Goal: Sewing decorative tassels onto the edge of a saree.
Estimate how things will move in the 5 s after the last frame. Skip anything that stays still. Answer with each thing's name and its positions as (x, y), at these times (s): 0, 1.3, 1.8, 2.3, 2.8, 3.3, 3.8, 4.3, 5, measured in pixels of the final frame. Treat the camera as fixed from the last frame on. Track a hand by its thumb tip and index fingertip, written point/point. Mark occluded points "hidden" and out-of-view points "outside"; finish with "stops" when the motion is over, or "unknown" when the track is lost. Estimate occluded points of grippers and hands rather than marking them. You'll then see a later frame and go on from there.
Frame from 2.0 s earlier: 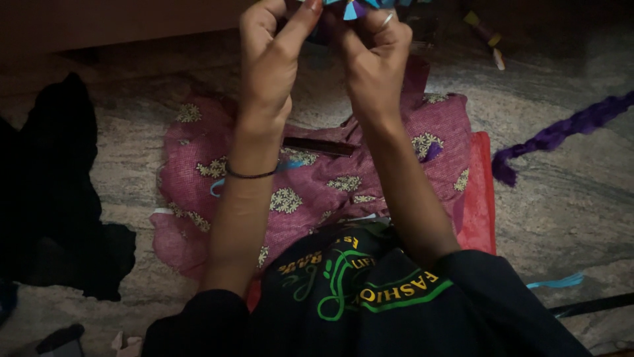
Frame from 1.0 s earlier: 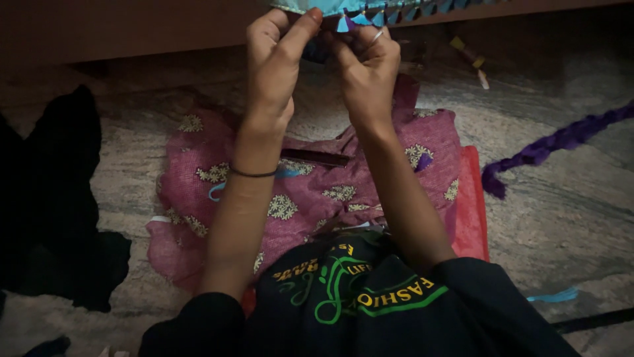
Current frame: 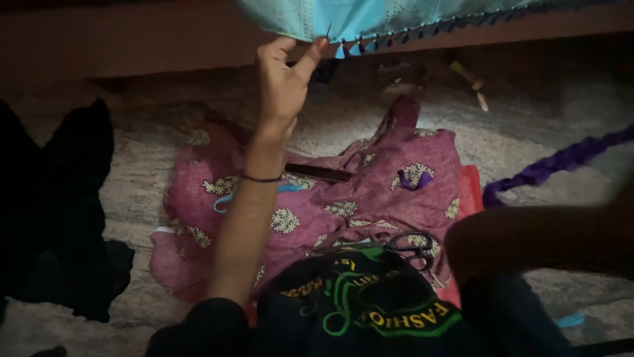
light blue saree with tassels: (396, 16) outside outside outside (448, 4) outside (462, 1) outside outside
sewing needle: (329, 31) (323, 29) (318, 20) (320, 32) (321, 34) (326, 39) (331, 55) (337, 73) (354, 57)
purple thread bundle: (323, 67) (320, 76) (313, 67) (318, 87) (316, 95) (316, 88) (321, 86) (315, 63) (330, 61)
left hand: (326, 39)/(327, 37) (319, 40)/(321, 40) (311, 34)/(313, 42) (316, 46)/(317, 54) (316, 48)/(318, 49) (316, 52)/(319, 55) (323, 53)/(324, 55) (315, 77)/(267, 29) (334, 68)/(338, 48)
right hand: (432, 94)/(443, 77) (519, 13)/outside (318, 74)/(313, 57) (324, 61)/(318, 56) (334, 60)/(333, 49) (330, 51)/(334, 40) (335, 44)/(336, 36) (353, 86)/(353, 82) (350, 54)/(356, 47)

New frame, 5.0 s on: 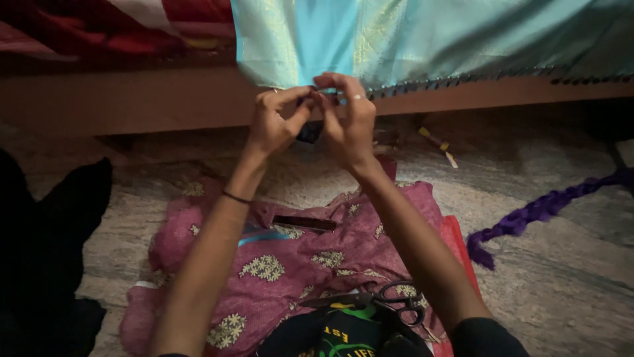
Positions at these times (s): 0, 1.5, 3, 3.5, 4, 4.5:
light blue saree with tassels: (406, 42) (420, 47) (391, 71) (388, 68) (393, 69) (378, 72)
sewing needle: (325, 92) (340, 58) hidden hidden hidden hidden
purple thread bundle: (308, 99) (326, 99) (311, 111) (316, 122) (314, 108) hidden
left hand: (311, 103)/(314, 90) (313, 99)/(318, 106) (307, 103)/(316, 101) (303, 118)/(316, 107) (301, 114)/(302, 100) (310, 103)/(314, 110)
right hand: (322, 91)/(326, 85) (332, 64)/(329, 65) (351, 265)/(356, 258) (328, 133)/(323, 115) (314, 115)/(308, 113) (331, 144)/(334, 129)

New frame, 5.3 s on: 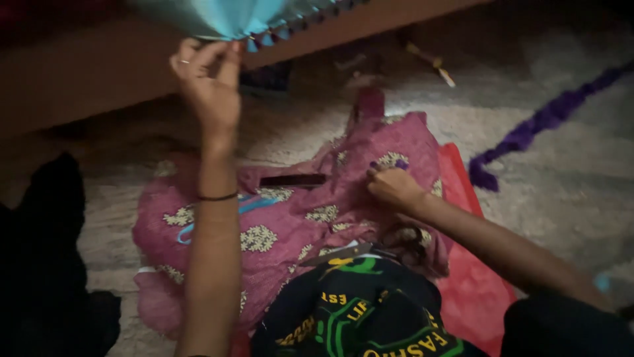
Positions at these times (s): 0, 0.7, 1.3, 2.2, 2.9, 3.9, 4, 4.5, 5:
light blue saree with tassels: (248, 14) outside outside outside outside outside outside outside outside
sewing needle: hidden hidden (274, 41) (298, 75) hidden hidden hidden (255, 40) hidden
purple thread bundle: (388, 166) (227, 106) (225, 112) (247, 110) (225, 82) (213, 79) (217, 80) hidden hidden
left hand: (238, 46)/(235, 48) (247, 48)/(257, 48) (262, 47)/(269, 48) (262, 47)/(262, 47) (260, 59)/(259, 56) (257, 58)/(262, 56) (257, 57)/(263, 57) (261, 61)/(259, 56) (260, 66)/(269, 62)
right hand: (378, 189)/(379, 188) (271, 72)/(272, 67) (270, 69)/(270, 70) (298, 88)/(297, 84) (288, 61)/(278, 52) (284, 46)/(270, 35) (280, 46)/(268, 37) (275, 52)/(277, 42) (250, 49)/(250, 42)

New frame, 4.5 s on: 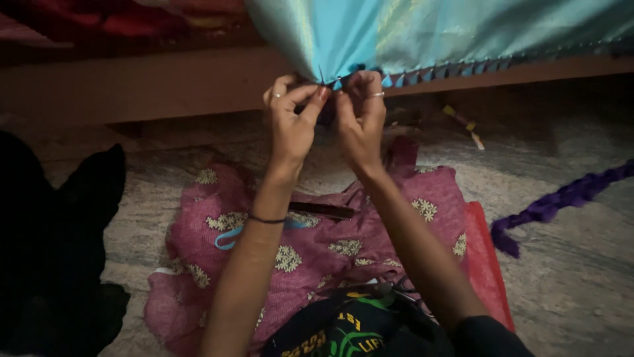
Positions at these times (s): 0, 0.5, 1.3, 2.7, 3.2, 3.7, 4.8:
light blue saree with tassels: (416, 35) (434, 10) outside (432, 32) (418, 42) (420, 43) (424, 8)
purple thread bundle: hidden hidden (345, 80) (334, 99) (325, 100) (319, 99) hidden
left hand: (324, 94)/(322, 89) (321, 98)/(329, 95) (344, 85)/(344, 81) (321, 100)/(330, 100) (317, 98)/(325, 97) (310, 104)/(322, 99) (322, 104)/(319, 100)
right hand: (341, 89)/(345, 81) (327, 84)/(329, 79) (366, 26)/(364, 27) (378, 82)/(377, 77) (369, 214)/(361, 208) (351, 74)/(333, 75) (323, 87)/(324, 79)

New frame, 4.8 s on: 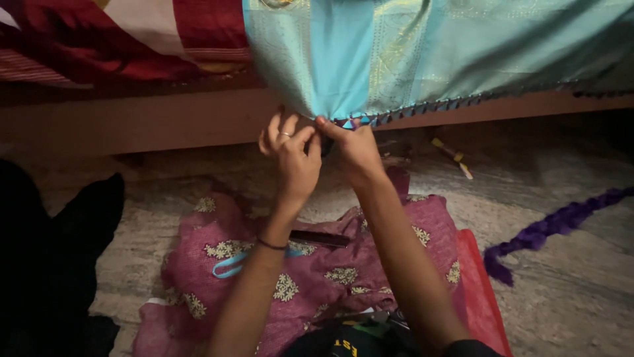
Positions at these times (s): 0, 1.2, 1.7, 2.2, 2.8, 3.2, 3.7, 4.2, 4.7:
light blue saree with tassels: (411, 54) (425, 51) (414, 54) (408, 52) (417, 53) (416, 57) (412, 57) (410, 60) (408, 63)
light blue thread bundle: (241, 261) (241, 261) (241, 261) (327, 212) (328, 151) (330, 159) (327, 158) (326, 165) (326, 164)
left hand: (320, 135)/(317, 131) (329, 121)/(328, 125) (325, 119)/(323, 122) (320, 117)/(317, 117) (328, 121)/(324, 123) stops
right hand: (321, 120)/(321, 113) (238, 306)/(221, 294) (206, 291)/(197, 274) (342, 167)/(338, 162) (333, 126)/(331, 117) (333, 126)/(332, 117) (328, 123)/(327, 118) stops

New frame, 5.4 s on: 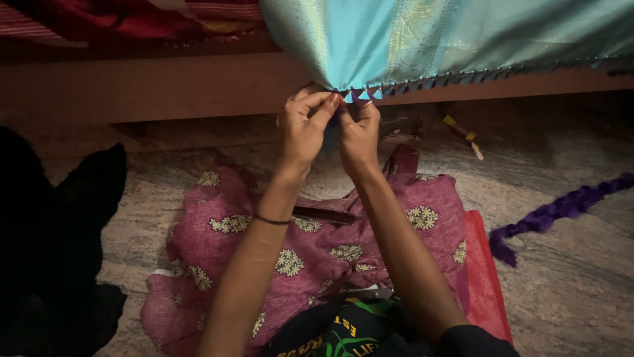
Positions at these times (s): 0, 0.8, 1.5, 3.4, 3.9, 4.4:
light blue saree with tassels: (426, 40) (445, 12) (470, 17) (426, 65) (446, 59) (461, 36)
purple thread bundle: hidden hidden hidden (332, 126) (333, 114) (334, 101)
light blue thread bundle: (332, 144) (340, 128) (345, 146) (342, 75) (395, 80) (470, 86)
left hand: (337, 98)/(337, 96) (336, 100)/(334, 94) (346, 101)/(352, 93) (328, 100)/(338, 99) (336, 112)/(342, 114) (337, 112)/(321, 93)
right hand: (339, 99)/(336, 94) (352, 105)/(359, 92) (367, 74)/(355, 76) unknown

